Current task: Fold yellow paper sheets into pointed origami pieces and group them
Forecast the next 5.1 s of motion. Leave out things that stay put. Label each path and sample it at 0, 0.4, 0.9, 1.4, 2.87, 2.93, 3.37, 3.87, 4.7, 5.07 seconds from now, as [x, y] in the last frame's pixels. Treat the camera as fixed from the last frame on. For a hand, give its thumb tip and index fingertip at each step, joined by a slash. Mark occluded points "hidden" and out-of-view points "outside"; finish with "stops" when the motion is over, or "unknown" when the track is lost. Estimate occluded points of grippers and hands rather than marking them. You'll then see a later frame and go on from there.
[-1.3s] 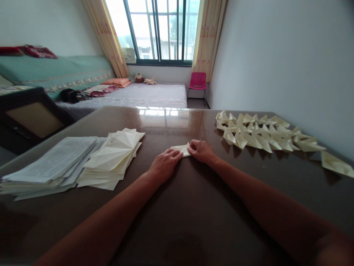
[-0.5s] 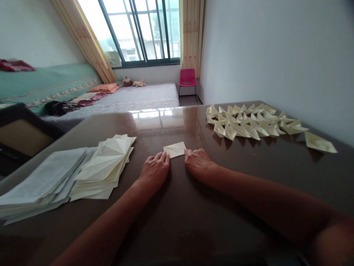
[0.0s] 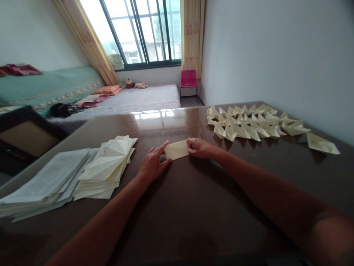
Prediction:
left hand: [170, 159]/[168, 142] [163, 148]/[159, 134] [173, 161]/[177, 159] [173, 166]/[181, 165] [176, 168]/[185, 162] [175, 168]/[184, 162] [175, 168]/[184, 162] [175, 168]/[184, 162] [164, 162]/[169, 160] [176, 173]/[176, 174]
right hand: [190, 151]/[187, 149] [181, 141]/[180, 143] [184, 147]/[186, 142] [190, 161]/[188, 162] [184, 154]/[185, 152] [184, 156]/[184, 155] [192, 156]/[190, 156] unknown

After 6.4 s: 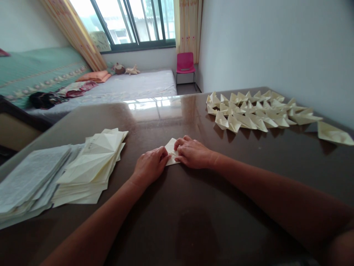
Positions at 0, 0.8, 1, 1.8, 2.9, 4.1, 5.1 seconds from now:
folded yellow origami paper: [171, 151] [173, 149] [174, 151] [175, 151] [180, 152] [172, 159] [174, 157]
left hand: [169, 156]/[165, 159] [178, 177]/[180, 155] [178, 178]/[183, 158] [171, 166]/[183, 162] [175, 166]/[179, 161] [167, 168]/[173, 165] [163, 163]/[172, 152]
right hand: [175, 160]/[178, 157] [185, 164]/[182, 163] [192, 160]/[186, 161] [181, 147]/[182, 143] [182, 149]/[186, 150] [184, 163]/[175, 158] [177, 150]/[181, 148]

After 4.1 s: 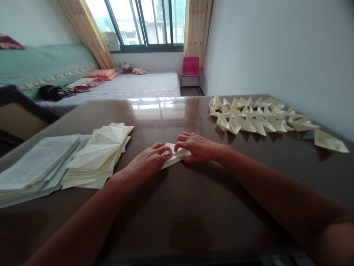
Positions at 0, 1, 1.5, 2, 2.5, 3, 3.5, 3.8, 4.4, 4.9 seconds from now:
folded yellow origami paper: [174, 154] [175, 153] [176, 152] [175, 153] [175, 152] [175, 154] [176, 152] [172, 146] [170, 149] [173, 146]
left hand: [168, 161]/[174, 160] [165, 157]/[174, 148] [166, 163]/[175, 155] [162, 164]/[169, 158] [160, 161]/[161, 162] [168, 157]/[167, 159] [177, 155]/[175, 151] [171, 144]/[169, 141] [165, 150]/[166, 144] [165, 149]/[166, 151]
right hand: [184, 158]/[177, 153] [179, 146]/[182, 145] [180, 146]/[178, 143] [188, 157]/[184, 153] [185, 146]/[186, 145] [181, 152]/[185, 148] [179, 148]/[180, 148] [174, 140]/[171, 144] [182, 154]/[179, 152] [184, 145]/[182, 147]

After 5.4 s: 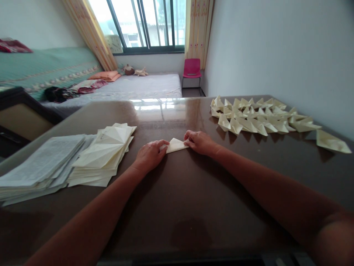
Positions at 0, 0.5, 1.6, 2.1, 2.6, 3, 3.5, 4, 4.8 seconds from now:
folded yellow origami paper: [176, 145] [178, 144] [177, 145] [177, 145] [180, 148] [182, 148] [181, 149] [179, 148] [176, 149]
left hand: [167, 147]/[168, 145] [170, 153]/[179, 147] [167, 154]/[166, 156] [176, 151]/[178, 145] [176, 157]/[180, 151] [178, 157]/[183, 151] [181, 155]/[184, 152] [177, 151]/[177, 137] [179, 154]/[176, 142]
right hand: [186, 143]/[186, 141] [186, 142]/[185, 141] [187, 143]/[187, 138] [184, 150]/[183, 150] [184, 147]/[189, 144] [189, 148]/[187, 143] [195, 152]/[186, 152] [187, 147]/[186, 142] [186, 149]/[186, 147]

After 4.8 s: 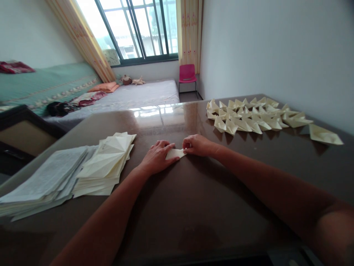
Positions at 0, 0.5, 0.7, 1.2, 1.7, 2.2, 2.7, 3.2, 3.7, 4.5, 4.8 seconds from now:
folded yellow origami paper: [175, 154] [173, 157] [174, 156] [178, 146] [176, 149] [180, 152] [179, 152] [180, 150] [179, 150] [181, 153] [181, 152]
left hand: [178, 158]/[175, 146] [177, 159]/[168, 150] [177, 159]/[171, 149] [175, 155]/[178, 150] [179, 159]/[180, 158] [173, 160]/[175, 162] [181, 160]/[180, 152] [178, 160]/[185, 147] [178, 159]/[181, 150] [177, 160]/[183, 148] [179, 161]/[183, 150]
right hand: [185, 152]/[184, 150] [184, 155]/[183, 151] [184, 154]/[182, 152] [186, 149]/[185, 149] [182, 155]/[179, 148] [185, 147]/[185, 149] [184, 151]/[184, 153] [185, 147]/[183, 149] [186, 145]/[181, 145] [186, 147]/[182, 149] [188, 145]/[183, 144]

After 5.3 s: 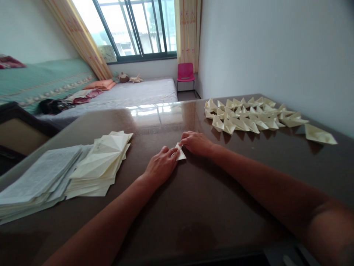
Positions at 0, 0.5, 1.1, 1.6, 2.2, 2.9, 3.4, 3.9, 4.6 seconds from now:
folded yellow origami paper: [180, 152] [173, 146] [172, 147] [174, 143] [174, 145] [173, 146] [173, 147] [173, 151] [170, 154]
left hand: [178, 160]/[182, 154] [170, 147]/[168, 157] [170, 147]/[167, 157] [167, 148]/[168, 148] [163, 150]/[165, 149] [165, 150]/[164, 152] [164, 149]/[163, 154] [168, 152]/[163, 160] [169, 152]/[167, 147]
right hand: [185, 145]/[180, 147] [181, 145]/[181, 144] [181, 148]/[181, 147] [184, 140]/[185, 141] [187, 144]/[186, 145] [184, 144]/[186, 146] [182, 145]/[187, 147] [178, 158]/[166, 142] [175, 157]/[167, 145]

